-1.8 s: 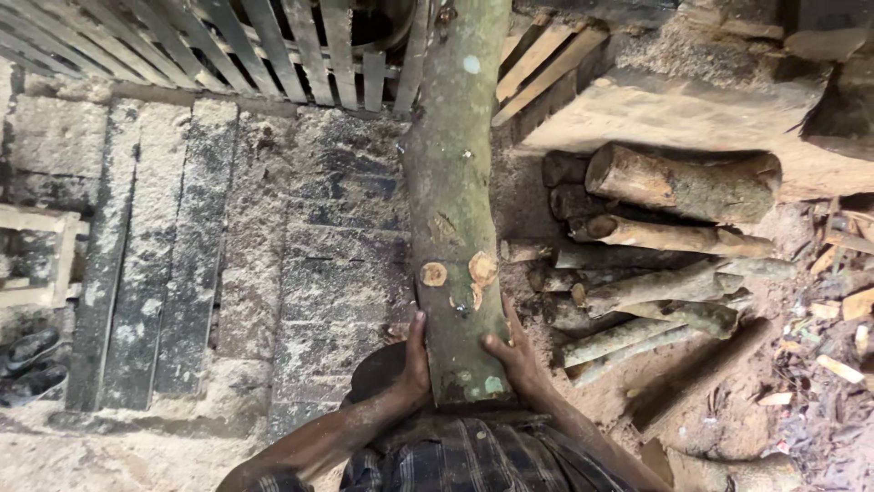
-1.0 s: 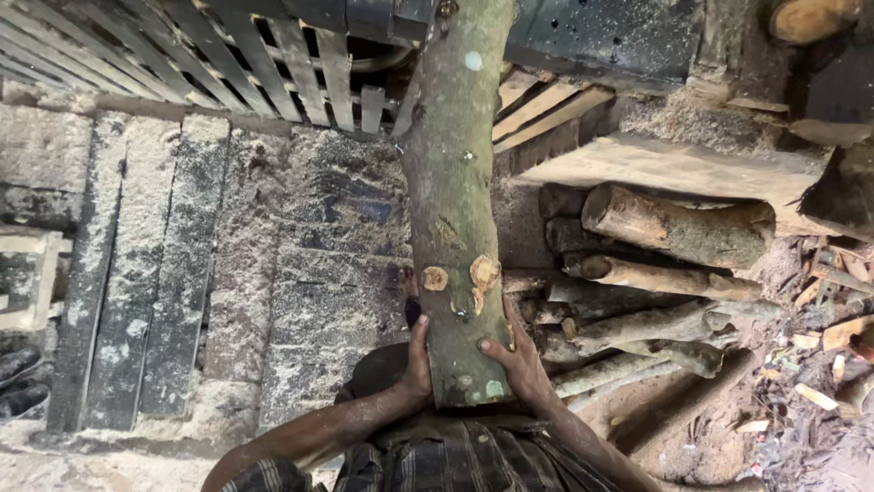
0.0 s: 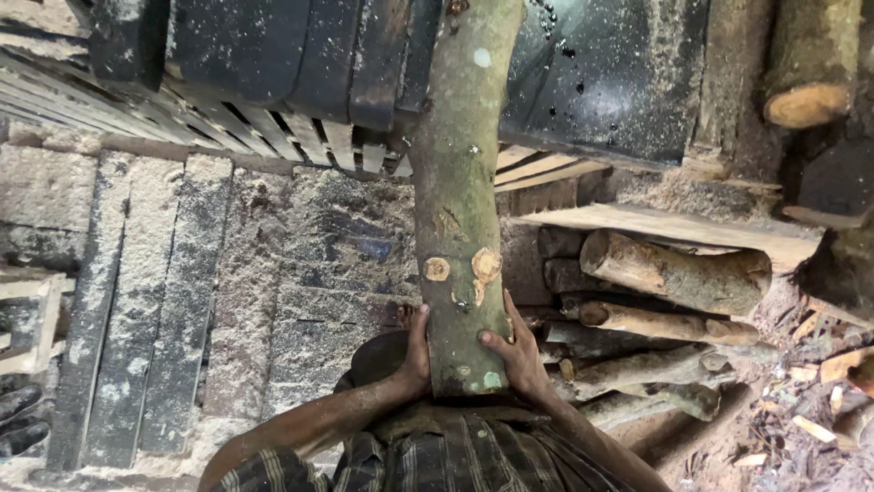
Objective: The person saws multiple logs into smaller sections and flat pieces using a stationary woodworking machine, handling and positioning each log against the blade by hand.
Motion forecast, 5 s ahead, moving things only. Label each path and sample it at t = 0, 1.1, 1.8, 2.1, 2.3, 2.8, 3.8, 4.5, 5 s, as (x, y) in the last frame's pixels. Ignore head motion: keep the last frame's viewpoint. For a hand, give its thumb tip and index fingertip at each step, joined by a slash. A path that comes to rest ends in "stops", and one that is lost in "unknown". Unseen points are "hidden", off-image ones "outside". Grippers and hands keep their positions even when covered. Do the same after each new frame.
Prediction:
long grey-green knotty log: (460, 184) (476, 27) outside outside outside outside (489, 230) (472, 262) (460, 263)
left hand: (441, 340)/(431, 307) (434, 161)/(460, 164) (454, 42)/(469, 61) outside/(448, 23) outside outside (440, 368)/(455, 373) (444, 423)/(430, 367) (429, 429)/(412, 369)
right hand: (482, 335)/(507, 294) (500, 173)/(510, 146) (515, 57)/(528, 39) (519, 4)/outside outside outside (484, 341)/(530, 292) (468, 386)/(506, 328) (460, 396)/(500, 339)

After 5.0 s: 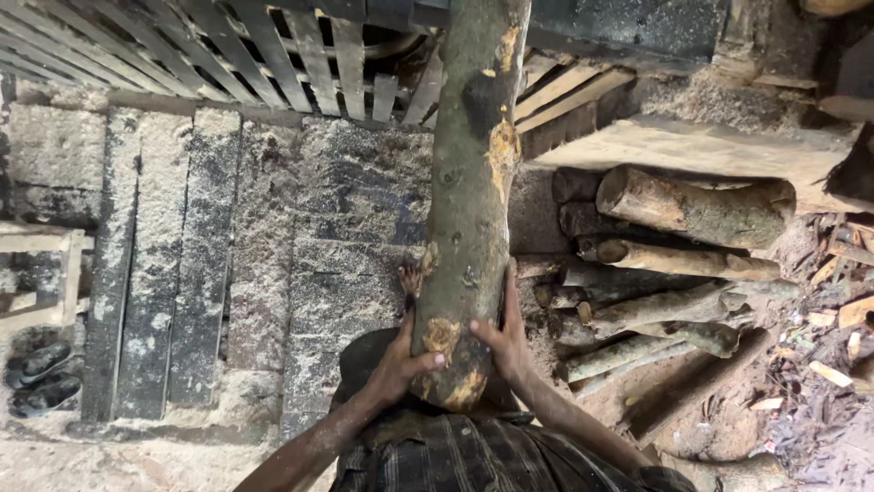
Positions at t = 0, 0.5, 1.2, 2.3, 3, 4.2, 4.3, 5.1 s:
long grey-green knotty log: (472, 184) (448, 167) (428, 3) outside outside outside outside (446, 160)
left hand: (442, 356)/(423, 301) (425, 344)/(413, 290) (416, 243)/(404, 206) outside outside outside outside (415, 259)/(443, 262)
right hand: (474, 323)/(517, 269) (464, 335)/(497, 280) (458, 237)/(492, 190) (504, 4)/outside outside outside outside (465, 219)/(496, 183)

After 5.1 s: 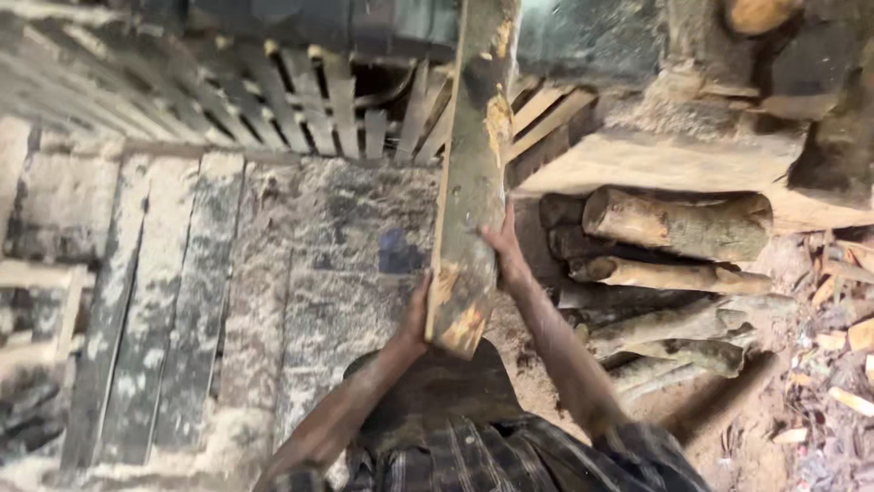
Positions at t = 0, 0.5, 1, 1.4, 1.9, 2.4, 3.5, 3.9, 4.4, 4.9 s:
long grey-green knotty log: (477, 157) (437, 212) (441, 219) (440, 228) (424, 183) (430, 97) outside outside outside outside
left hand: (431, 273)/(459, 276) (393, 348)/(433, 350) (397, 349)/(434, 353) (405, 362)/(437, 364) (396, 325)/(427, 330) (404, 319)/(390, 234) (427, 5)/outside outside outside outside
right hand: (483, 229)/(510, 195) (445, 311)/(479, 260) (451, 315)/(488, 263) (455, 333)/(489, 276) (437, 291)/(475, 243) (462, 298)/(472, 258) (469, 27)/(464, 44) (484, 1)/(467, 9) (504, 72)/(503, 72) (472, 91)/(483, 90)

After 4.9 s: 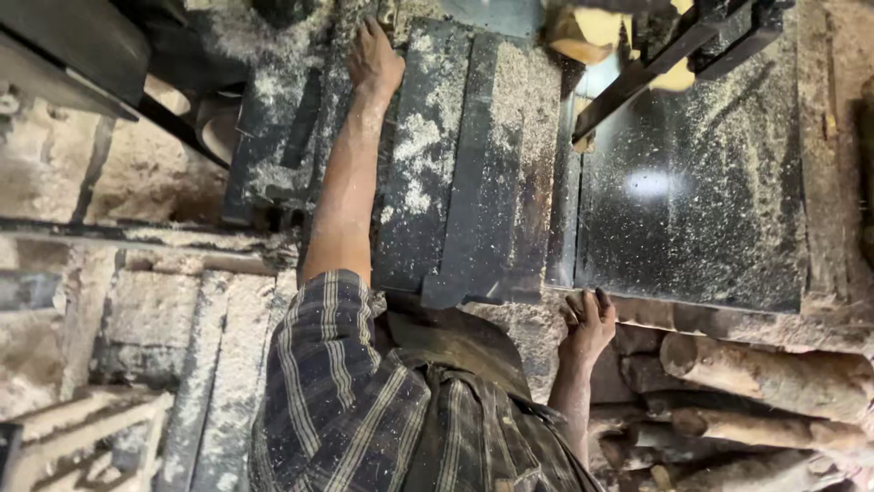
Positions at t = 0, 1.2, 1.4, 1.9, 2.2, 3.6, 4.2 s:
long yellow-faced bark slab: (669, 55) (669, 55) (669, 55) (669, 55) (669, 55) (555, 408) (582, 323)
left hand: (391, 49)/(369, 12) (348, 37)/(340, 19) (356, 50)/(346, 31) (384, 239)/(388, 215) (381, 224)/(388, 216) outside (518, 473)/(488, 435)
right hand: (591, 296)/(597, 288) (591, 366)/(600, 359) (578, 378)/(588, 369) (588, 347)/(595, 339) (613, 326)/(619, 315) (559, 324)/(556, 308) (579, 325)/(576, 299)

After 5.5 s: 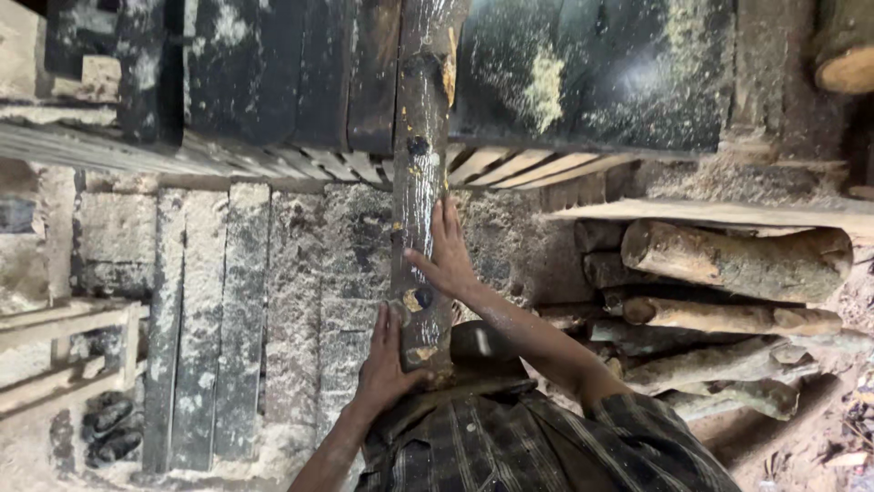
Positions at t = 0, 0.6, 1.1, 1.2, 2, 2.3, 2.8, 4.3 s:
long yellow-faced bark slab: (425, 150) (420, 38) outside outside outside outside hidden hidden
short thick mossy log: (847, 34) (847, 34) (847, 34) (847, 34) outside outside (559, 133) (520, 6)
left hand: (432, 371)/(390, 305) (420, 236)/(407, 162) (416, 105)/(385, 40) (397, 106)/(362, 42) (678, 34)/outside (654, 7)/outside (523, 227)/(512, 205) (507, 163)/(483, 103)
right hand: (411, 249)/(449, 200) (445, 235)/(449, 162) (477, 88)/(516, 48) (587, 74)/(639, 56) (699, 77)/(751, 50) (644, 38)/(666, 2) (529, 249)/(555, 200) (525, 119)/(553, 80)

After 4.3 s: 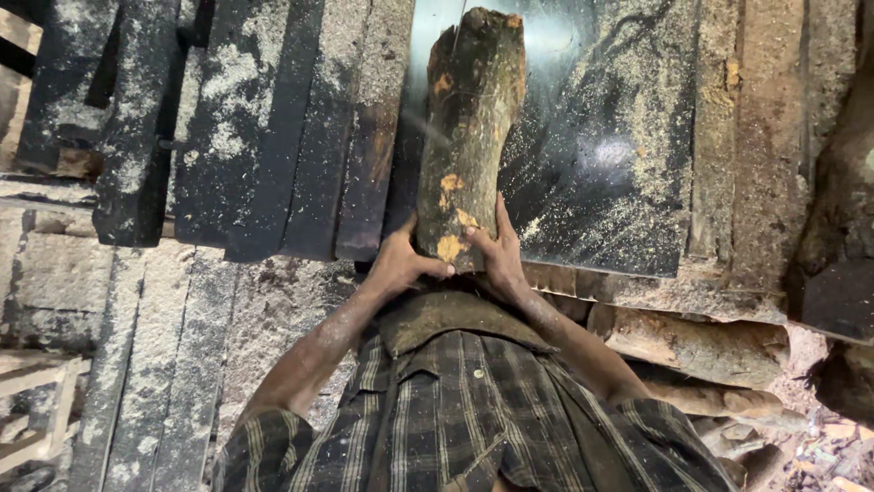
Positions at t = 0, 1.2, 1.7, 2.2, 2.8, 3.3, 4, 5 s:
short thick mossy log: (468, 137) (469, 80) hidden hidden hidden (529, 159) (406, 196) (413, 112)
left hand: (451, 275)/(434, 213) (435, 173)/(429, 161) unknown
right hand: (470, 232)/(498, 194) (479, 131)/(508, 105) unknown

